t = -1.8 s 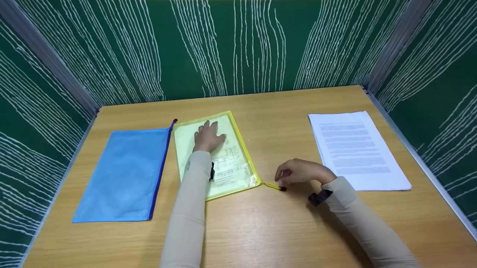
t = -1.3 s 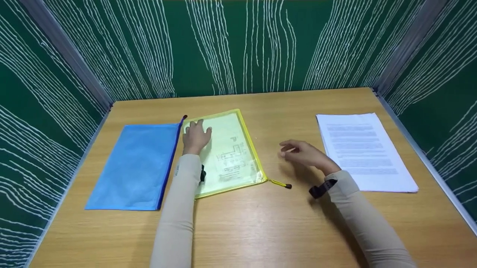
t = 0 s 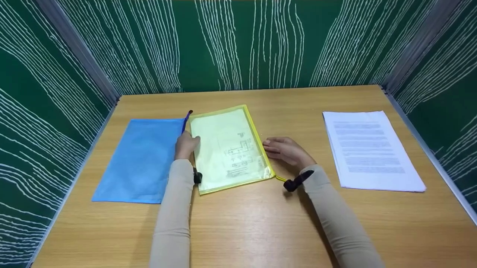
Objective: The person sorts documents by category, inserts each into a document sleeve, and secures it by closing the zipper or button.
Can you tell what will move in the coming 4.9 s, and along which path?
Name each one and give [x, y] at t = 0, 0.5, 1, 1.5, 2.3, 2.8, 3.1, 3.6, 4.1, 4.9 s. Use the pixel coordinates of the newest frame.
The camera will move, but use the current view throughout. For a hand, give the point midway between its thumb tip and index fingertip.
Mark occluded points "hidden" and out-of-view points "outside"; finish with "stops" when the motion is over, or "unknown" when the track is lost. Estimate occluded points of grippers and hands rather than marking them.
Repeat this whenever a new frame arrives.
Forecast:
yellow zippered document sleeve: [230, 149] [231, 151] [234, 151] [243, 149] [266, 148] [281, 148] [287, 149] [295, 151] stops
left hand: [205, 138] [209, 137] [210, 137] [218, 136] [241, 136] [255, 135] [262, 136] [270, 138] [270, 141] [253, 132]
right hand: [276, 140] [271, 145] [272, 144] [283, 144] [308, 145] [323, 145] [330, 147] [337, 148] [338, 149] [352, 139]

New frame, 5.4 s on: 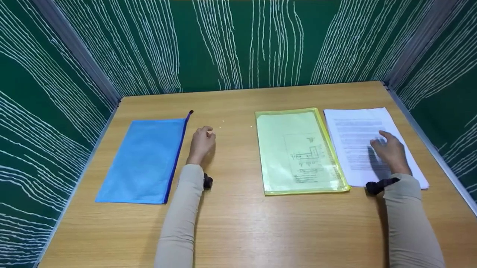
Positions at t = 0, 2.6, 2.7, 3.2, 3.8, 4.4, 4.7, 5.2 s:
blue zippered document sleeve: [145, 159] [167, 161] [168, 160] [185, 159] [200, 157] [204, 158] [208, 158] [216, 156]
stack of white printed papers: [370, 147] [376, 141] [376, 141] [366, 137] [352, 131] [324, 129] [313, 128] [296, 135]
left hand: [223, 130] [207, 139] [208, 138] [224, 136] [236, 135] [234, 132] [238, 132] [247, 131]

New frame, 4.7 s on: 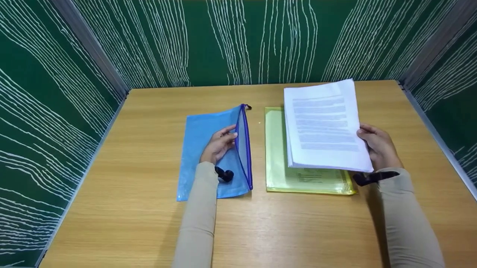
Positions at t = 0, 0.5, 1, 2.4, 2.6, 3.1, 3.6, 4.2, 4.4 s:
blue zippered document sleeve: [215, 153] [223, 152] stops
stack of white printed papers: [324, 127] [306, 133] [295, 138] [290, 141] [290, 140] [285, 140] [280, 142] [274, 144] [272, 144]
left hand: [246, 128] [255, 127] [255, 127] [256, 128] [256, 128] [259, 129] stops
right hand: [363, 127] [345, 133] [335, 135] [330, 134] [330, 131] [324, 131] [320, 134] [312, 136] [310, 137]

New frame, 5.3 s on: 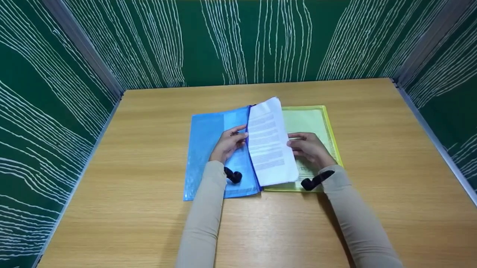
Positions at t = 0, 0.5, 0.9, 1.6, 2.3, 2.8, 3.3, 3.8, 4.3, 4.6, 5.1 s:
stack of white printed papers: [261, 145] [257, 145] [255, 146] [253, 147] [255, 146] [252, 146] [246, 148] [242, 149] [237, 151] [235, 151] [230, 153]
right hand: [296, 138] [290, 139] [288, 142] [285, 142] [287, 138] [283, 139] [277, 141] [271, 142] [268, 144] [265, 144] [263, 146]

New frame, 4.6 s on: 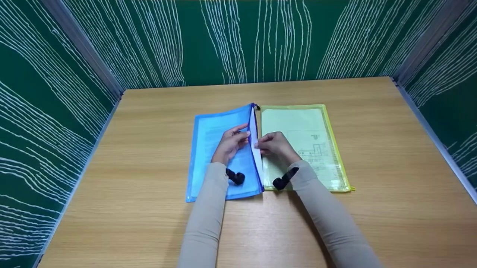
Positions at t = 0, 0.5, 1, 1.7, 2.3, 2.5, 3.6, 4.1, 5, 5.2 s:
right hand: [265, 143] [263, 145] [262, 146] [267, 143] [276, 134] [279, 127] [277, 110] [268, 107] [269, 112] [271, 112]

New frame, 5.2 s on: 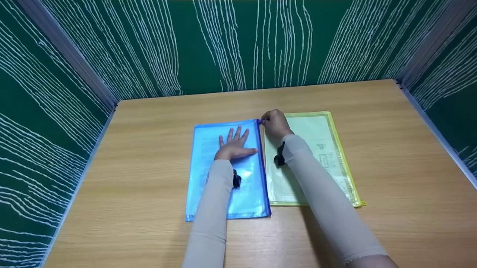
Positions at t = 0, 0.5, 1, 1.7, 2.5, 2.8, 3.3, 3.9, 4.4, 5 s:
right hand: [272, 120] [282, 120] [282, 126] [280, 132] [280, 136] [280, 137] [281, 140] [282, 145] [283, 149] [287, 157]

